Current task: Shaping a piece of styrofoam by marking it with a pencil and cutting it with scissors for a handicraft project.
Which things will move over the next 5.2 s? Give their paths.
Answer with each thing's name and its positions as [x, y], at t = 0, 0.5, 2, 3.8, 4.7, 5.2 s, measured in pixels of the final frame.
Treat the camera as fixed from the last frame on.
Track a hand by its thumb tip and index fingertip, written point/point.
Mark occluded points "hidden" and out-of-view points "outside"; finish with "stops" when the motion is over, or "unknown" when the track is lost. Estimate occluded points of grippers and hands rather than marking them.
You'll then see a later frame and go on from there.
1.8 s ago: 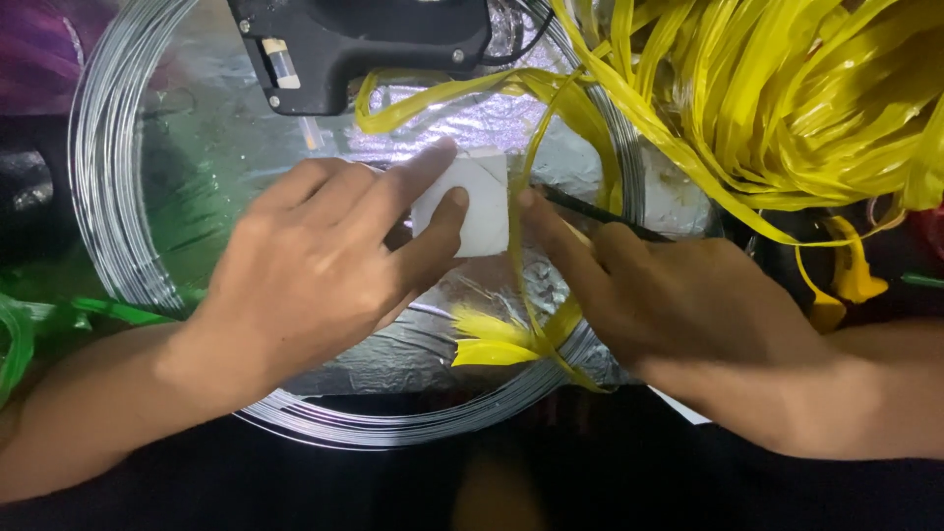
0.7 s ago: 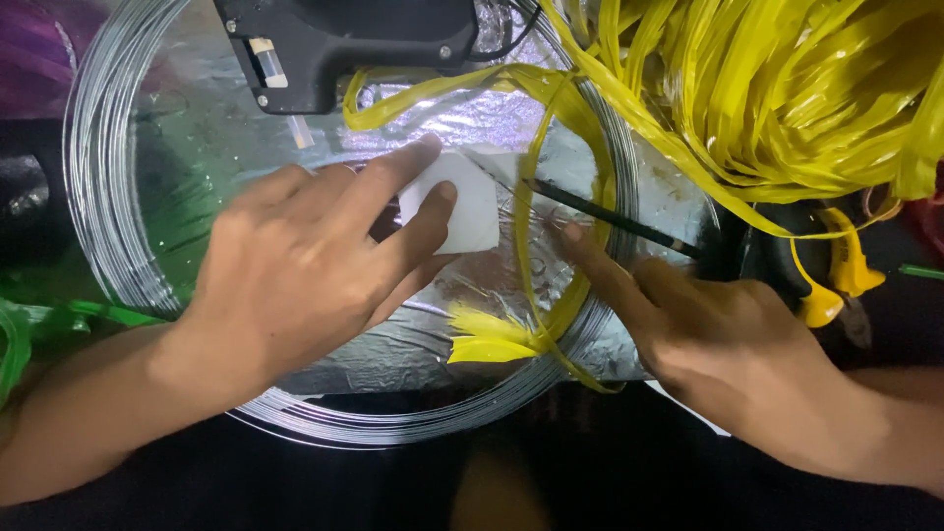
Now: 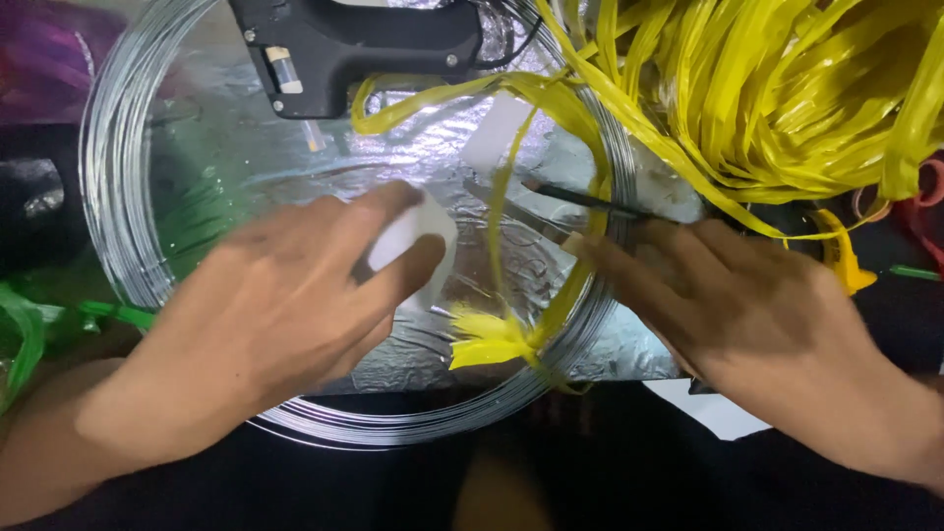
white styrofoam block: [413, 248] [411, 275] [382, 268] [427, 241] [423, 250] [421, 239]
utility knife with pale yellow handle: [572, 242] hidden [538, 314] [538, 314] [631, 267] [751, 246]
small white styrofoam offcut: [496, 136] [496, 136] [514, 166] hidden hidden hidden
left hand: [382, 266]/[420, 243] [389, 323]/[424, 250] [397, 342]/[367, 212] [425, 289]/[404, 180] [447, 307]/[382, 223] [446, 303]/[386, 199]
right hand: [651, 282]/[587, 238] [545, 191]/[466, 140] [546, 159]/[541, 169] unknown

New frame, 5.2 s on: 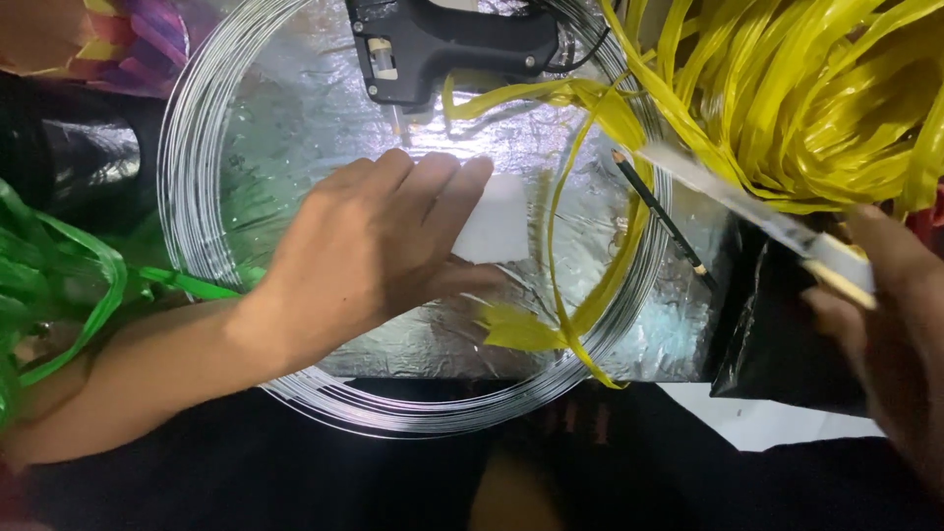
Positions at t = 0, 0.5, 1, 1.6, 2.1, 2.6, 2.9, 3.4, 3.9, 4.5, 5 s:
white styrofoam block: [491, 220] [497, 202] [506, 193] stops
utility knife with pale yellow handle: [797, 239] [663, 198] [608, 195] [601, 191] [605, 195] [601, 190] [597, 192] [596, 190] [569, 173] [523, 153] [514, 141]
left hand: [507, 283]/[466, 180] [508, 255]/[470, 191] [499, 221]/[468, 212] [508, 233]/[496, 175] [509, 233]/[496, 174] [509, 235]/[496, 176] [512, 236]/[496, 176] [506, 227]/[496, 174] [504, 215]/[496, 173] [502, 216]/[495, 176] [512, 229]/[497, 172]
right hand: [824, 273]/[823, 258] [708, 258]/[687, 174] [733, 260]/[623, 195] [713, 258]/[614, 196] [724, 260]/[621, 195] [710, 244]/[617, 191] [709, 251]/[615, 191] [730, 264]/[620, 186] [721, 251]/[596, 174] [658, 232]/[557, 157] [628, 224]/[547, 143]

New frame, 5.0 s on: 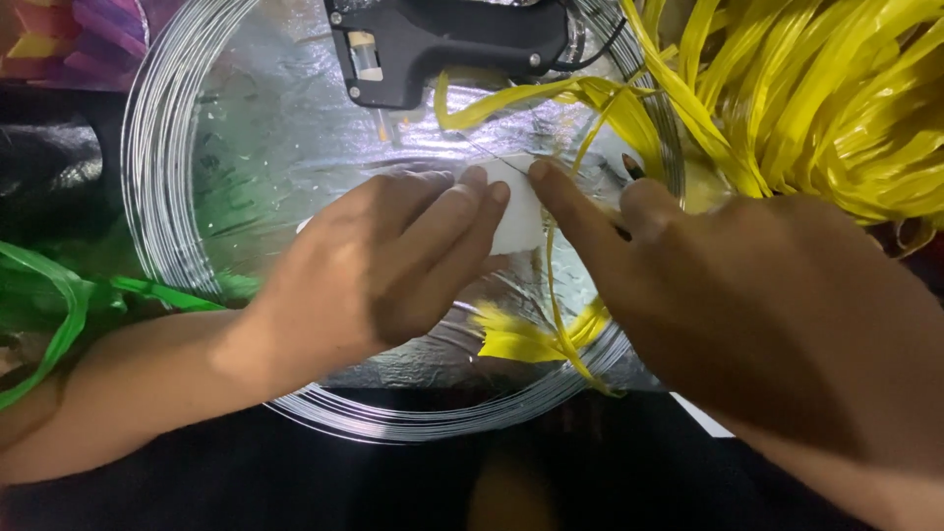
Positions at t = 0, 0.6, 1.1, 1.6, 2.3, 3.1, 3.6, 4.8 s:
white styrofoam block: [513, 211] [511, 207] [510, 207] [510, 205] [514, 207] [513, 203] [514, 204] [466, 276]
utility knife with pale yellow handle: [516, 168] [542, 184] [527, 176] [547, 185] [563, 198] [575, 201] [605, 227] [605, 245]
small white styrofoam offcut: hidden hidden hidden hidden hidden hidden [545, 163] [561, 116]
left hand: [512, 253]/[496, 191] [493, 231]/[491, 191] [509, 248]/[495, 190] [504, 251]/[492, 188] [485, 232]/[497, 186] [486, 220]/[508, 173] [494, 231]/[502, 173] [466, 324]/[456, 249]
right hand: [641, 249]/[553, 154] [665, 272]/[578, 179] [684, 273]/[565, 174] [706, 278]/[581, 204] [706, 285]/[593, 217] [709, 273]/[602, 216] [726, 291]/[624, 240] [565, 185]/[544, 137]

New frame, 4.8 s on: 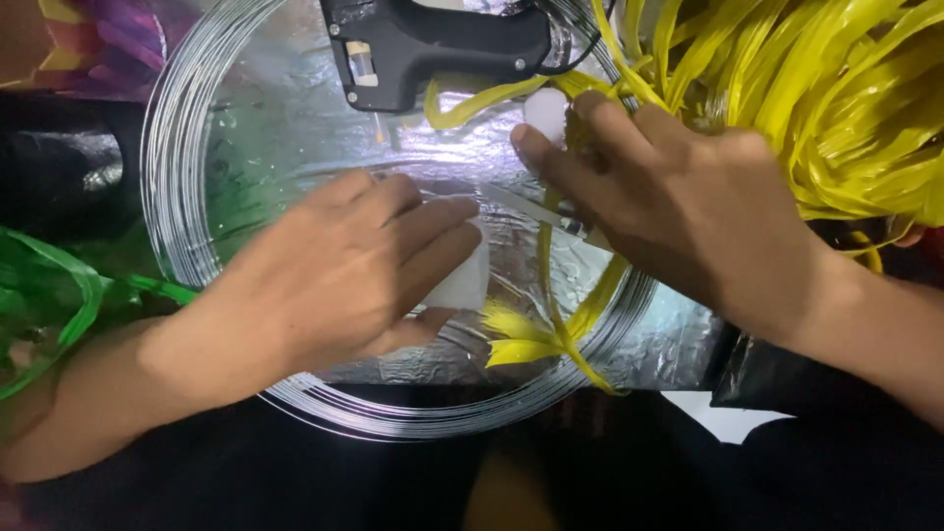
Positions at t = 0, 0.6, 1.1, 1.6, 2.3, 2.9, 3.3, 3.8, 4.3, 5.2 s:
white styrofoam block: [459, 268] [464, 270] [462, 271] [463, 272] [463, 251] [484, 209] [484, 201] [487, 192] stops
utility knife with pale yellow handle: [590, 235] [590, 235] [590, 235] [590, 235] [608, 219] [723, 221] [624, 206] [602, 207] stops
left hand: [460, 315]/[449, 243] [491, 308]/[452, 244] [476, 311]/[440, 241] [467, 323]/[444, 239] [445, 293]/[472, 203] [484, 255]/[473, 211] [433, 213]/[466, 213] [448, 202]/[471, 202] stops
right hand: [554, 180]/[533, 134] [545, 141]/[551, 127] unknown

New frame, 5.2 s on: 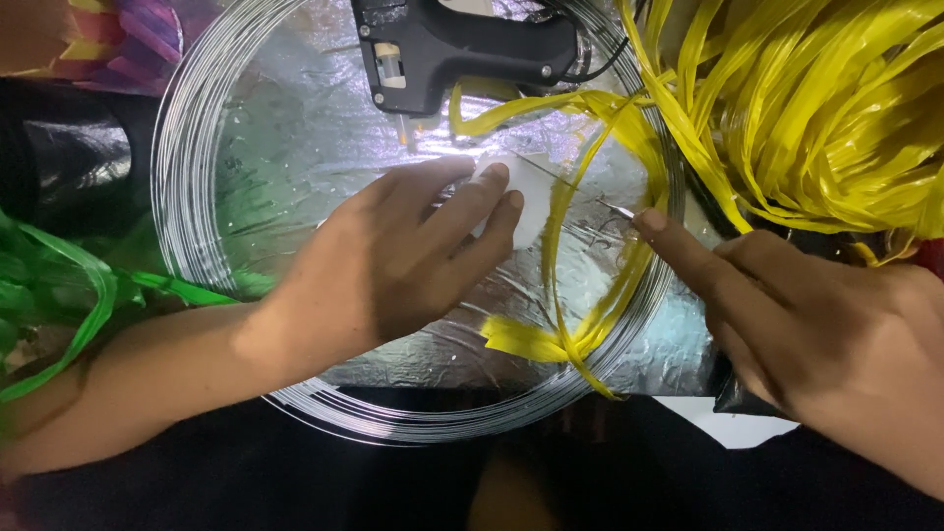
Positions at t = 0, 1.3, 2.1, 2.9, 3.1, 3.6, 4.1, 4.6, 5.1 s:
utility knife with pale yellow handle: [628, 214] [602, 205] [613, 220] [595, 214] [593, 214] [571, 202] [601, 222] [617, 232] [674, 260]
left hand: [472, 204]/[505, 205] [481, 204]/[505, 203] [487, 206]/[507, 198] [489, 205]/[506, 197] [492, 205]/[505, 200] [495, 207]/[509, 198] [497, 224]/[505, 199] [494, 210]/[508, 191] [497, 248]/[480, 218]
right hand: [715, 289]/[649, 214] [710, 279]/[628, 204] [732, 301]/[638, 219] [731, 302]/[626, 216] [731, 293]/[626, 219] [704, 280]/[603, 216] [734, 280]/[627, 227] [744, 295]/[636, 243] [777, 334]/[709, 267]

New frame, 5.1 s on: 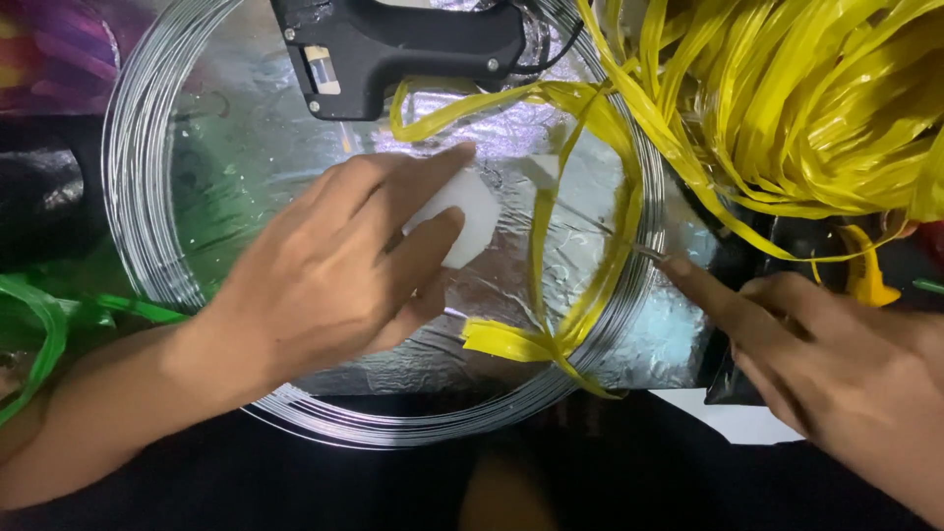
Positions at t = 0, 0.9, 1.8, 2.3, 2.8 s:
white styrofoam block: [463, 217] [435, 257] [446, 426] [442, 398] [415, 287]
utility knife with pale yellow handle: [652, 255] hidden hidden [566, 273] [566, 273]
small white styrofoam offcut: [538, 170] hidden outside hidden hidden
left hand: [454, 259]/[433, 229] [449, 296]/[429, 186] [461, 486]/[442, 370] [458, 459]/[443, 340] [468, 403]/[386, 287]
right hand: [759, 330]/[685, 264] [535, 196]/[497, 165] outside/[218, 62] unknown

